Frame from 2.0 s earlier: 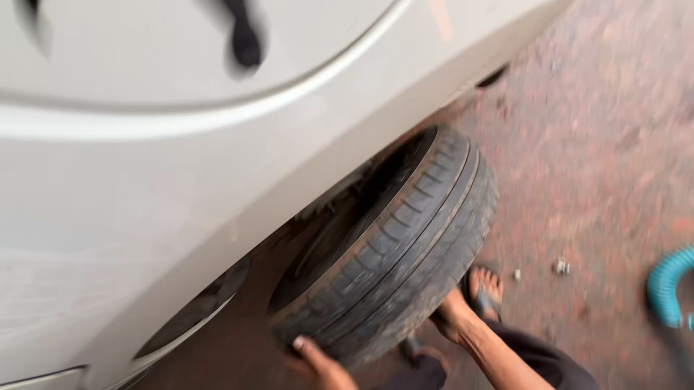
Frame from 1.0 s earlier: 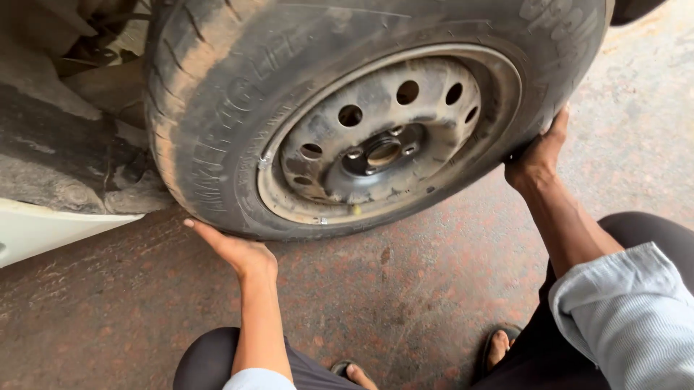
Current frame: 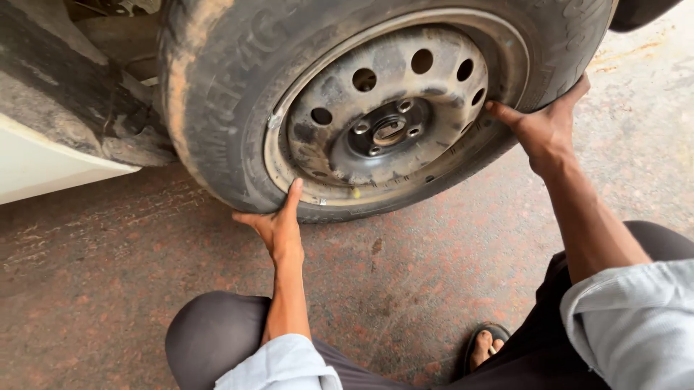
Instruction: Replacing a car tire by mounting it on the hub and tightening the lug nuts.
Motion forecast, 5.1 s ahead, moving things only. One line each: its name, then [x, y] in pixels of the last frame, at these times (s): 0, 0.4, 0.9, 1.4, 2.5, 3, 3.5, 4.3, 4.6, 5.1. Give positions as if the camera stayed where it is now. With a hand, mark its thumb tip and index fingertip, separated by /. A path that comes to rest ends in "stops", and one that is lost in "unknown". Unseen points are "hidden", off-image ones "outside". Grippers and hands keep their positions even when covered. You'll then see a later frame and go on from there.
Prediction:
car tire on steel rim: [388, 110] [405, 97] [425, 94] [414, 63] [420, 57] [420, 67] [387, 66] [411, 72] [398, 74] [412, 79]
left hand: [297, 183]/[233, 209] [296, 159]/[215, 185] [222, 204]/[231, 191] [220, 174]/[230, 144] [223, 122]/[203, 149] [223, 150]/[204, 146] [295, 172]/[313, 164] [329, 138]/[325, 131] [384, 141]/[369, 144] [393, 140]/[338, 172]
right hand: [491, 105]/[581, 63] [499, 108]/[568, 93] [599, 99]/[550, 107] [586, 75]/[544, 67] [559, 82]/[520, 80] [553, 87]/[525, 77] [535, 76]/[513, 77] [558, 302]/[579, 317] [498, 201]/[505, 193] [423, 107]/[439, 101]

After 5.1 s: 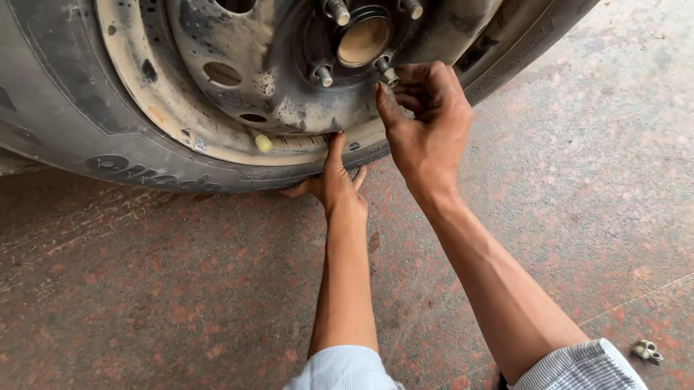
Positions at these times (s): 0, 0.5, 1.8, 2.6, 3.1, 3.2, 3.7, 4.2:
right hand: [378, 87]/[399, 76] [391, 68]/[397, 80] [382, 72]/[392, 86] [379, 72]/[388, 85] [402, 65]/[378, 86] [388, 68]/[379, 83] [405, 67]/[366, 102] [400, 67]/[375, 94]

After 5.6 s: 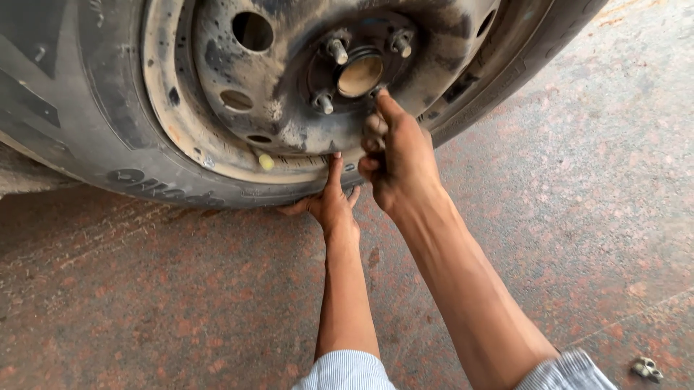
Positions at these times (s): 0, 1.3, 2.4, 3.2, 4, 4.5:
metal lug nut: [378, 96] hidden hidden [445, 123] [472, 138] [489, 147]
left hand: [339, 158]/[276, 201] [301, 162]/[300, 148] [373, 166]/[311, 208] [371, 167]/[303, 209] [374, 171]/[311, 212] [345, 167]/[343, 154]
right hand: [394, 92]/[373, 118] [350, 113]/[336, 125] [429, 99]/[403, 118] [439, 95]/[406, 122] [440, 95]/[406, 123] [473, 143]/[429, 171]

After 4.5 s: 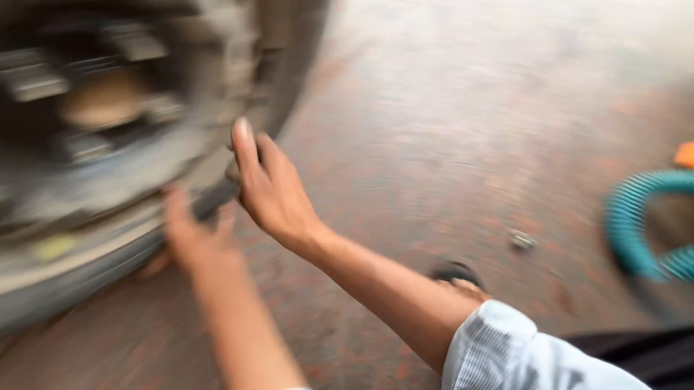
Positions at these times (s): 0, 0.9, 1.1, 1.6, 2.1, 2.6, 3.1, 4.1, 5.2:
metal lug nut: hidden [443, 183] [252, 138] [177, 112] [182, 115] [191, 123] [189, 117] [172, 109] [156, 118]
left hand: [174, 189]/[176, 176] [221, 194]/[212, 232] [214, 192]/[196, 263] [214, 198]/[197, 267] [215, 202]/[196, 267] [217, 204]/[194, 271] [218, 204]/[198, 268] [207, 200]/[188, 269] [200, 212]/[187, 264]
right hand: [259, 125]/[247, 164] [441, 185]/[447, 188] [228, 155]/[236, 130] [137, 137]/[136, 108] [158, 92]/[131, 153] [185, 111]/[154, 149] [162, 100]/[155, 134] [157, 95]/[131, 138] [124, 103]/[116, 137]

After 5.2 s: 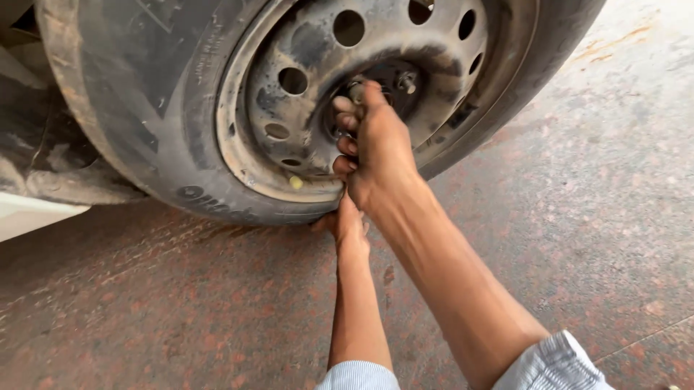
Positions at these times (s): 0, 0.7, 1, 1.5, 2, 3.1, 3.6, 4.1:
metal lug nut: [359, 93] [363, 88] [363, 91] [362, 93] hidden [341, 98] stops
metal lug nut: hidden hidden hidden hidden hidden outside [453, 164] [411, 108]
left hand: [352, 181]/[320, 218] [355, 175]/[318, 221] [357, 176]/[320, 212] [355, 173]/[316, 214] [357, 175]/[321, 217] [351, 163]/[317, 196] [350, 187]/[348, 197] [356, 185]/[336, 210]
right hand: [363, 79]/[346, 105] [379, 75]/[343, 98] [381, 86]/[347, 103] [376, 81]/[341, 100] [373, 80]/[353, 111] outside [445, 177]/[457, 156] [403, 116]/[417, 98]

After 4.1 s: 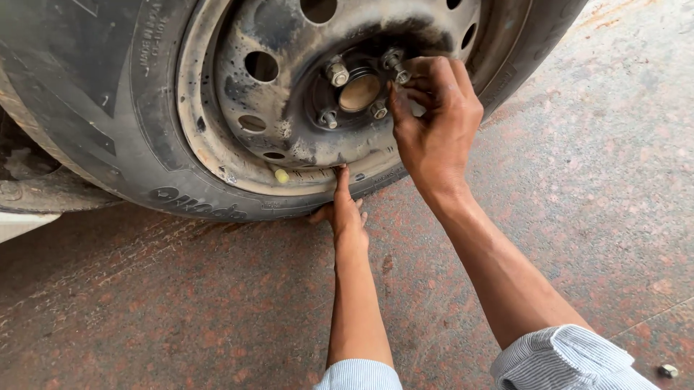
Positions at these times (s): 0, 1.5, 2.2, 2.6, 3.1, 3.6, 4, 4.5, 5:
metal lug nut: [401, 75] [394, 67] [383, 47] [392, 52] [381, 52] [367, 59] [364, 64] stops
left hand: [347, 163]/[327, 190] [344, 161]/[313, 205] [336, 164]/[307, 197] [339, 158]/[295, 205] [340, 160]/[302, 207] [331, 169]/[310, 201] [334, 166]/[299, 219] [329, 168]/[304, 209] [332, 171]/[302, 215]
right hand: [393, 84]/[407, 64] [382, 53]/[403, 65] [380, 51]/[397, 68] [391, 51]/[408, 84] [382, 52]/[395, 95] [369, 55]/[384, 90] [355, 63]/[382, 70] [349, 64]/[374, 73] [352, 62]/[377, 78]

